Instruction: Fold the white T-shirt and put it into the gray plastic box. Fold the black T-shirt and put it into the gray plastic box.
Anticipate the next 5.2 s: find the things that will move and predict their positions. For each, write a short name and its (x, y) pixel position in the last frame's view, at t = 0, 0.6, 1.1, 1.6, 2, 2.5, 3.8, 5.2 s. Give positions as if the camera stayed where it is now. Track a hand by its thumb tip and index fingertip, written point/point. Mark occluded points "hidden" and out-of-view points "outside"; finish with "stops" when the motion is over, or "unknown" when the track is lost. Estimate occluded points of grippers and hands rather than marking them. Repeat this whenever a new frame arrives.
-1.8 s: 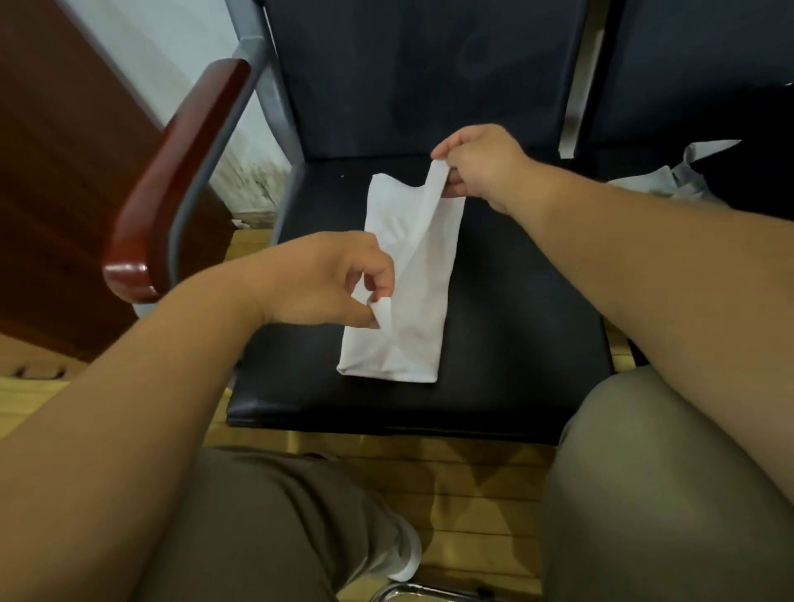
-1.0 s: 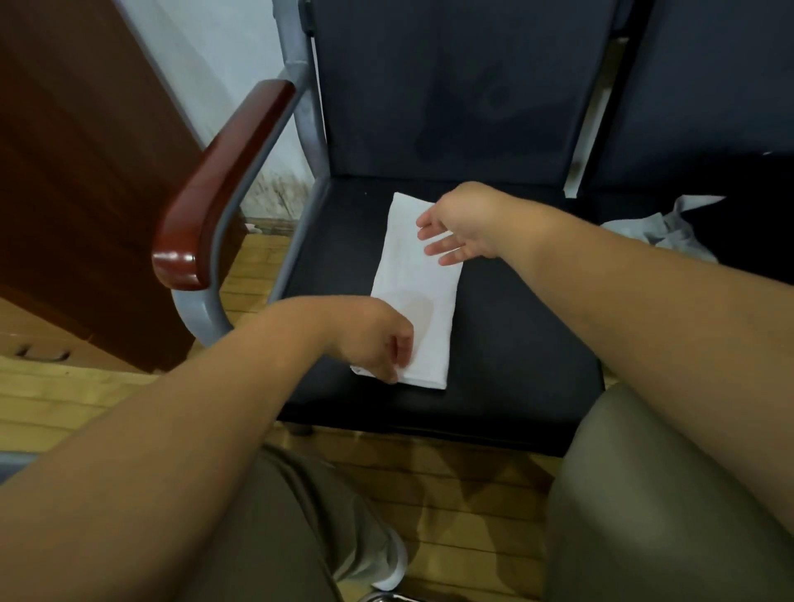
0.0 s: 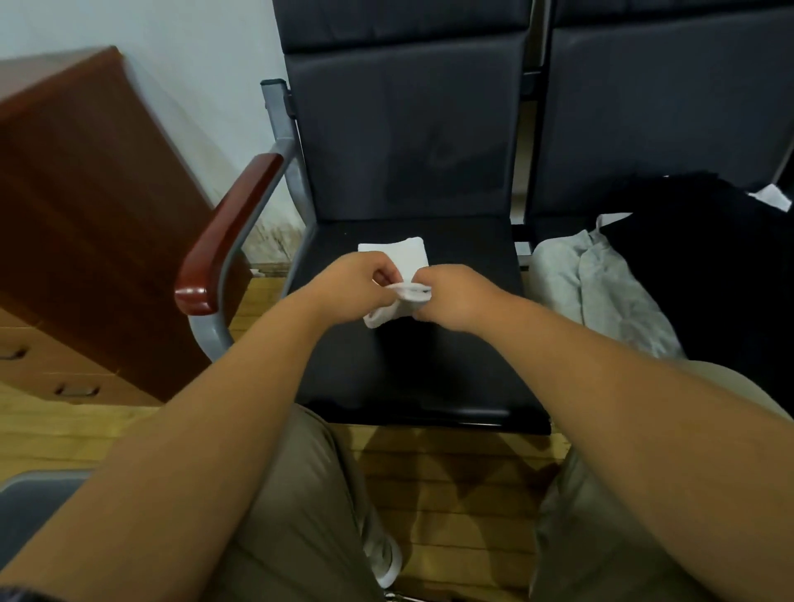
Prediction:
white T-shirt: (396, 281) (410, 311) (407, 321) (410, 332) (410, 337) (333, 312) outside outside
left hand: (390, 298)/(399, 286) (393, 333)/(395, 329) (380, 288)/(381, 284) (379, 310)/(376, 297) (381, 319)/(372, 309) (314, 304)/(320, 282) outside (221, 578)/(232, 567)
right hand: (416, 314)/(417, 303) (436, 319)/(442, 323) (422, 283)/(419, 277) (421, 301)/(422, 293) (421, 305)/(427, 295) (366, 285)/(362, 270) (11, 527)/(1, 512) (213, 501)/(216, 504)

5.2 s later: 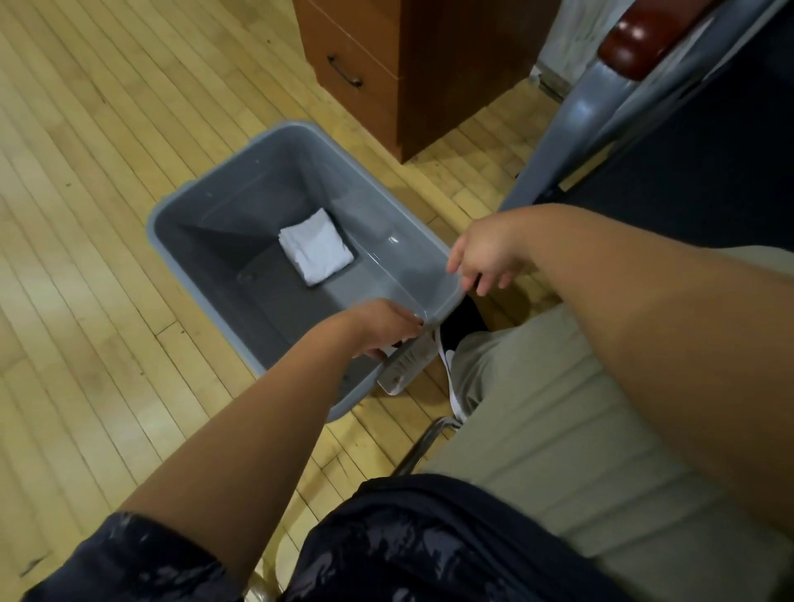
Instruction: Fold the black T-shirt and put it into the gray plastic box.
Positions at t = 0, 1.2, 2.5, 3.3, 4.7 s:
left hand: (417, 330)/(422, 328) outside outside outside outside
right hand: (465, 273)/(453, 275) outside outside outside outside

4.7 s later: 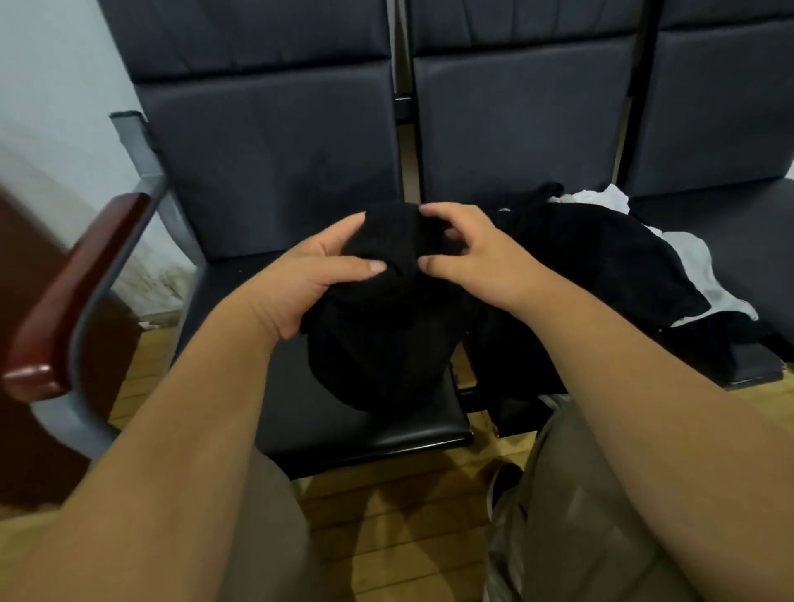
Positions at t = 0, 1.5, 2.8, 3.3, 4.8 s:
black T-shirt: (391, 317) (271, 388) (355, 347) (369, 321) (315, 459)
left hand: (381, 270)/(401, 224) (259, 304)/(260, 252) (323, 277)/(323, 279) (289, 277)/(283, 291) (133, 232)/(142, 226)
right hand: (419, 263)/(418, 213) (286, 258)/(286, 263) (336, 285)/(331, 275) (391, 241)/(392, 233) (444, 189)/(417, 177)

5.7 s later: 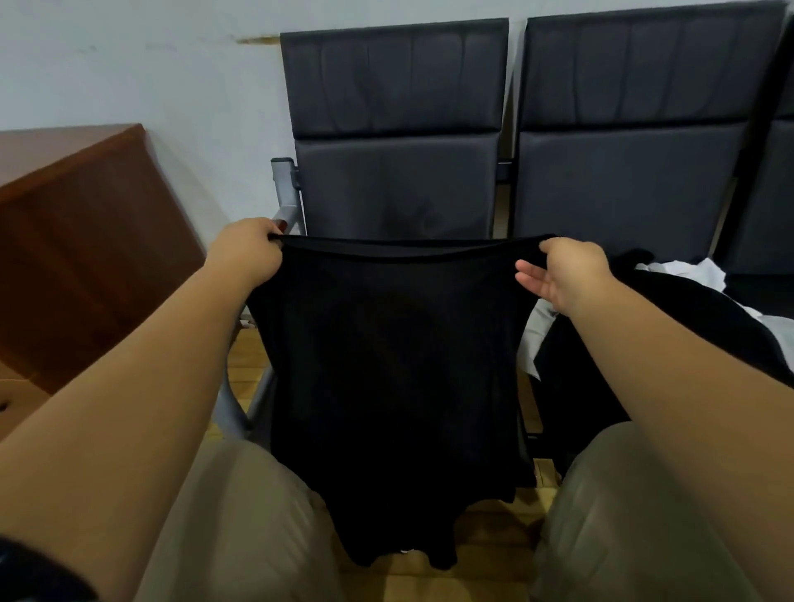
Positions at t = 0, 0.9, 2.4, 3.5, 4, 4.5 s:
left hand: (273, 242)/(279, 241) (314, 286)/(310, 296) (350, 316)/(327, 296) (317, 312)/(310, 293) (324, 303)/(317, 285) (327, 285)/(316, 270)
right hand: (540, 252)/(544, 249) (489, 283)/(496, 284) (434, 315)/(449, 292) (423, 312)/(439, 292) stops

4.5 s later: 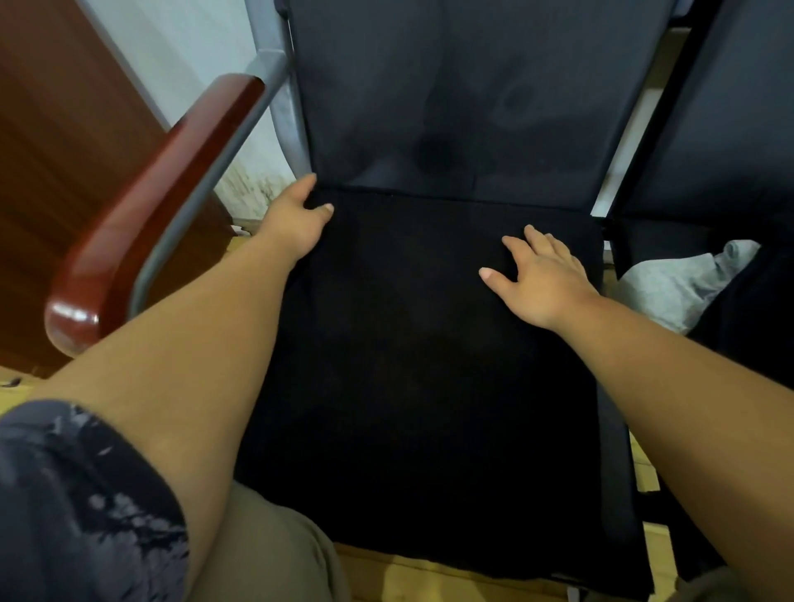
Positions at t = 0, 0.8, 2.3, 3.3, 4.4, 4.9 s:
black T-shirt: (428, 385) (423, 378) (423, 450) (424, 434) (425, 416) (429, 451)
left hand: (330, 205)/(313, 177) (324, 203)/(318, 184) (377, 572)/(373, 495) (403, 541)/(408, 477) (406, 530)/(411, 477) (342, 543)/(342, 554)
right hand: (483, 267)/(509, 234) (483, 263)/(509, 232) (587, 548)/(615, 535) (626, 529)/(621, 521) (608, 529)/(636, 525) (558, 535)/(591, 564)

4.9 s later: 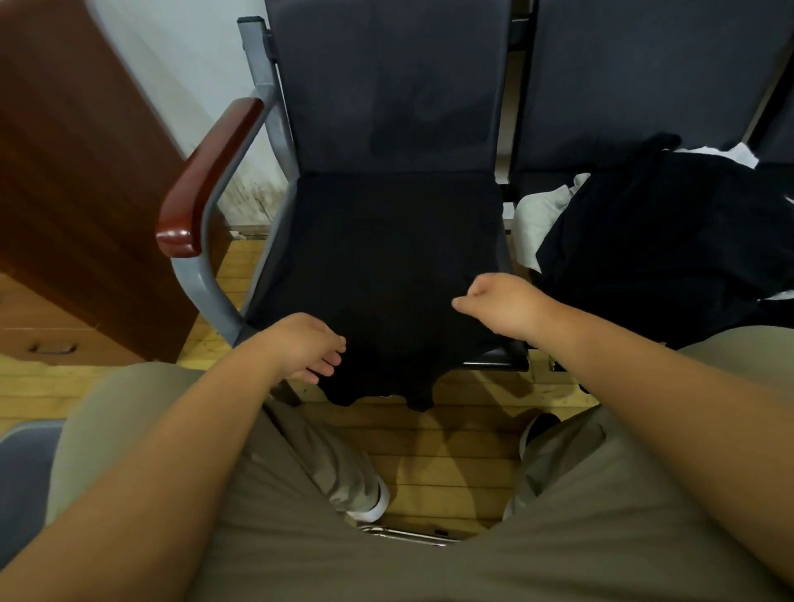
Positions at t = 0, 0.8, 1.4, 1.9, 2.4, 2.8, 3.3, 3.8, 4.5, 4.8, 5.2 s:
black T-shirt: (387, 283) (387, 288) (390, 297) (386, 296) (390, 298) (389, 298) (390, 298) (388, 277) (396, 246) stops
left hand: (342, 340)/(342, 351) (330, 387)/(324, 382) (328, 391)/(323, 383) (327, 390)/(317, 384) (323, 408)/(322, 393) (332, 400)/(337, 390) (334, 402)/(331, 395) (326, 321)/(305, 324) (358, 226)/(348, 232) (361, 252)/(355, 247) (354, 194)/(360, 199)
right hand: (456, 301)/(476, 317) (415, 397)/(422, 396) (427, 411)/(433, 404) (428, 412)/(431, 406) (427, 411)/(430, 404) (427, 412)/(431, 404) (430, 415)/(434, 406) (446, 320)/(448, 322) (421, 229)/(430, 234) (428, 241)/(434, 243) (439, 188)/(439, 194)

